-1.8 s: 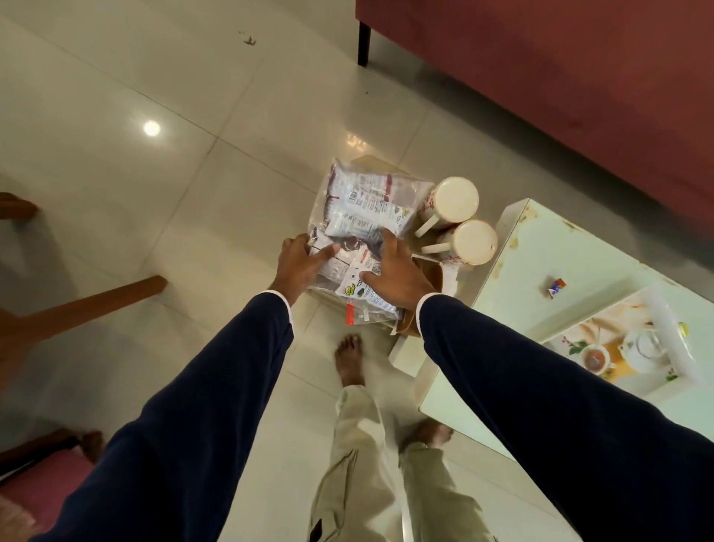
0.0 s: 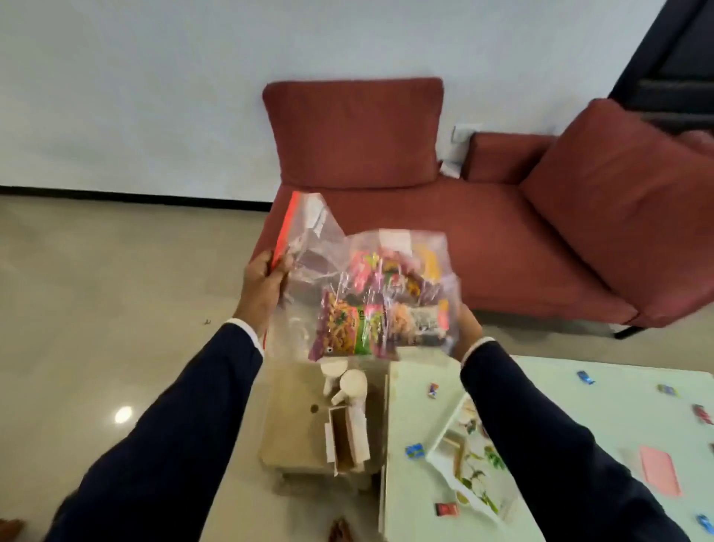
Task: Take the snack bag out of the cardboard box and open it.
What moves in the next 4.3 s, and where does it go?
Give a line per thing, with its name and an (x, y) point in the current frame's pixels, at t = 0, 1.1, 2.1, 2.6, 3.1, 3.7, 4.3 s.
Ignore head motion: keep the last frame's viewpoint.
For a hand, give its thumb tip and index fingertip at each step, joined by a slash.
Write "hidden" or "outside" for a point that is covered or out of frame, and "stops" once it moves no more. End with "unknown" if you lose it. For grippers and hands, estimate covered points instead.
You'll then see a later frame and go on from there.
clear zip bag with red seal: (363, 285) (625, 419) outside outside outside outside outside
left hand: (292, 257)/(294, 261) (544, 336)/(540, 344) (685, 536)/(683, 536) outside outside outside (622, 506)/(618, 508)
right hand: (439, 302)/(419, 309) (591, 344)/(585, 339) outside/(687, 529) outside outside outside outside

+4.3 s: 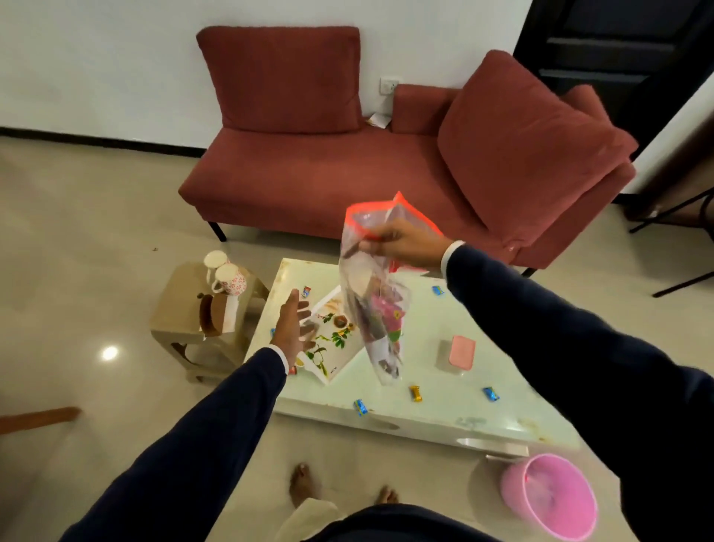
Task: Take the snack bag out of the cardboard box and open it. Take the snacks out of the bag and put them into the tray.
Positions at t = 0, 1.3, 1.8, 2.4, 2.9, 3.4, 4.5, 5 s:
clear zip bag with red seal: (382, 285) hidden hidden (300, 255) (259, 260) (254, 254) (314, 278) (328, 291)
pink snack packet: hidden hidden hidden (354, 218) (350, 238) (356, 280) (356, 272) (356, 272)
pink snack packet: hidden hidden hidden (295, 283) (257, 272) (256, 260) (301, 289) (312, 285)
salted peanuts packet: hidden hidden hidden (232, 255) (209, 246) (218, 240) (275, 260) (297, 270)
maroon and yellow aloo bhujia packet: hidden hidden hidden (255, 310) (218, 289) (225, 277) (273, 295) (291, 303)

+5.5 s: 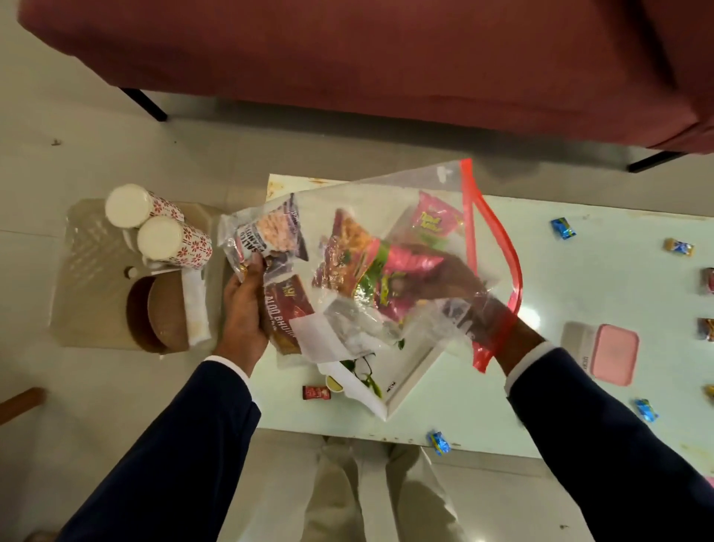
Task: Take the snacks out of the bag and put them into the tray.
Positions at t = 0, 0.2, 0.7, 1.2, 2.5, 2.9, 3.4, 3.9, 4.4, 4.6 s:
clear zip bag with red seal: (374, 268) (348, 251) (314, 234) (329, 258) (320, 295) (288, 292) (284, 261) (264, 271) (275, 280) (276, 283)
pink snack packet: (374, 268) (444, 233) (481, 267) (481, 256) stops
salted peanuts packet: (268, 235) (247, 232) (220, 218) (244, 228) (324, 294) (435, 300) (465, 290) (491, 266) (460, 296) (454, 295)
maroon and yellow aloo bhujia packet: (288, 313) (273, 312) (254, 302) (266, 314) (253, 355) (212, 338) (201, 327) (201, 316) (213, 329) (215, 334)
left hand: (264, 256)/(273, 250) (240, 254)/(250, 251) (221, 256)/(247, 244) (238, 260)/(263, 250) (205, 292)/(229, 290) (170, 289)/(182, 276) (154, 284)/(186, 269) (160, 281)/(191, 265) (163, 293)/(199, 278) (166, 301)/(202, 289)
right hand: (421, 296)/(428, 277) (462, 257)/(460, 230) (486, 266)/(497, 252) (496, 227)/(499, 226) (340, 295)/(362, 279) (448, 311)/(434, 280) (463, 333)/(468, 251) (495, 266)/(503, 264) (455, 302)/(474, 283) (457, 301)/(479, 285)

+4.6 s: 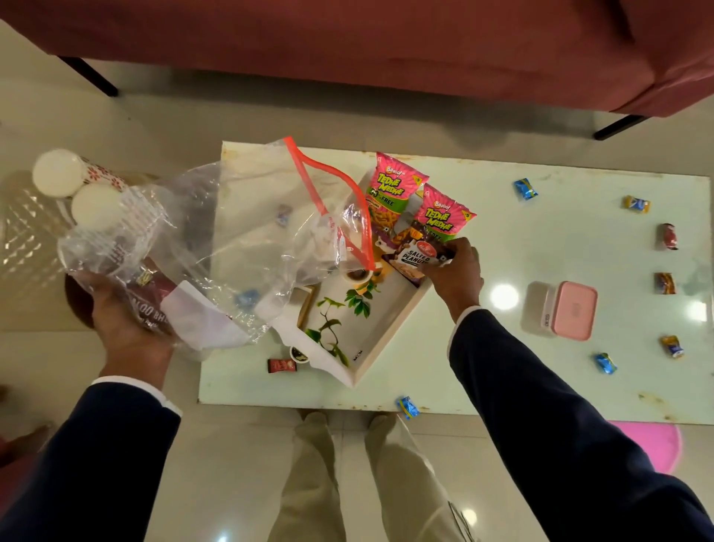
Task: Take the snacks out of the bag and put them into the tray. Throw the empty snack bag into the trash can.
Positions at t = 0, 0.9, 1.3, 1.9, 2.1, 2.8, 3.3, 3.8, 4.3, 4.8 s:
clear zip bag with red seal: (221, 246) (290, 292) (312, 291) (290, 272) (254, 248) (202, 278) (204, 268) (322, 298) (430, 302) (487, 374)
maroon and yellow aloo bhujia packet: (153, 300) (240, 309) (235, 315) (284, 273) (375, 220) (371, 220) (376, 215) stops
left hand: (94, 266)/(134, 251) (204, 243)/(228, 244) (201, 248)/(216, 249) (151, 255)/(164, 245) (99, 260)/(113, 243) (91, 260)/(104, 262) (60, 233)/(96, 219) (324, 265)/(283, 210) (461, 332)/(456, 304) outside/(537, 430)
right hand: (419, 264)/(441, 247) (325, 282)/(312, 292) (342, 307)/(339, 296) (370, 313)/(366, 320) (381, 227)/(370, 216) (377, 213)/(379, 206) (296, 253)/(308, 226) (353, 285)/(335, 253) (520, 337)/(520, 298) (582, 508)/(590, 456)

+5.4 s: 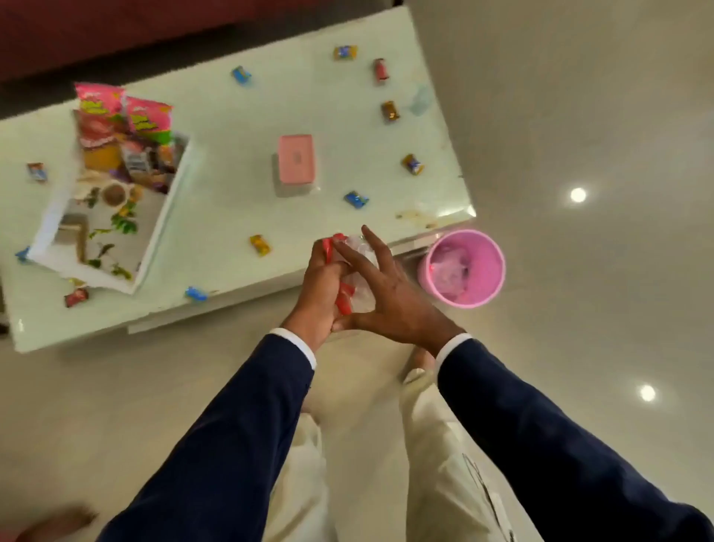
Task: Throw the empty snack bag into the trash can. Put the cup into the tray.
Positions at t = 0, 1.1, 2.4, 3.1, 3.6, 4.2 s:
clear zip bag with red seal: (351, 274) (463, 268) (431, 277) stops
left hand: (349, 257)/(351, 238) (464, 279)/(468, 247) (169, 276)/(121, 225) outside outside outside
right hand: (332, 324)/(340, 244) (484, 289)/(484, 261) (216, 237)/(187, 170) outside outside outside

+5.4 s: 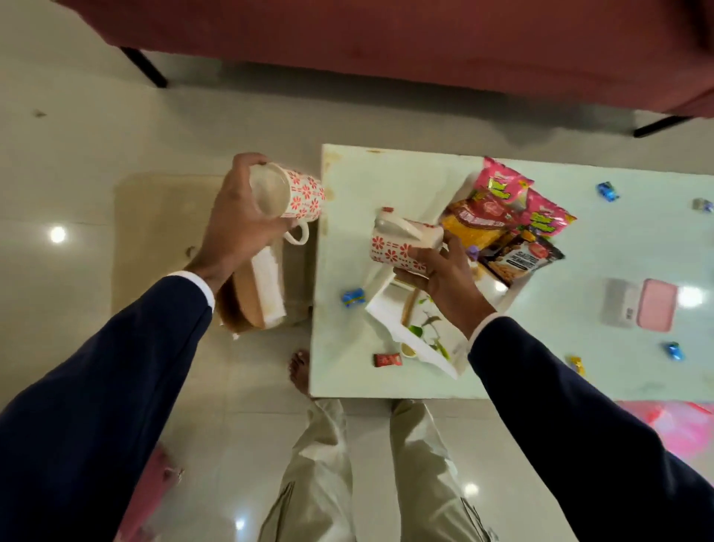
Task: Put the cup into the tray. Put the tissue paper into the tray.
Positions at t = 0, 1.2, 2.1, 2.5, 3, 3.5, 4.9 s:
white mug with red flowers: (288, 193) (455, 252) stops
white mug with red flowers: (406, 242) (490, 287) (504, 287) stops
brown wooden napkin holder: (241, 297) (241, 297) (232, 280) (203, 293) (181, 305) (217, 292) (384, 297)
white tissue paper: (268, 285) (268, 285) (264, 276) (259, 279) (256, 282) (305, 280) (404, 303)
left hand: (300, 222)/(266, 162) (461, 280)/(467, 226) (258, 298)/(209, 276) (194, 302)/(183, 292) (175, 317)/(153, 302) (218, 315)/(189, 296) (413, 318)/(398, 274)
right hand: (409, 254)/(423, 237) (488, 310)/(500, 264) (273, 295)/(273, 276) (252, 290)/(276, 275) (263, 290)/(267, 281) (328, 278)/(308, 275) (425, 300)/(395, 296)

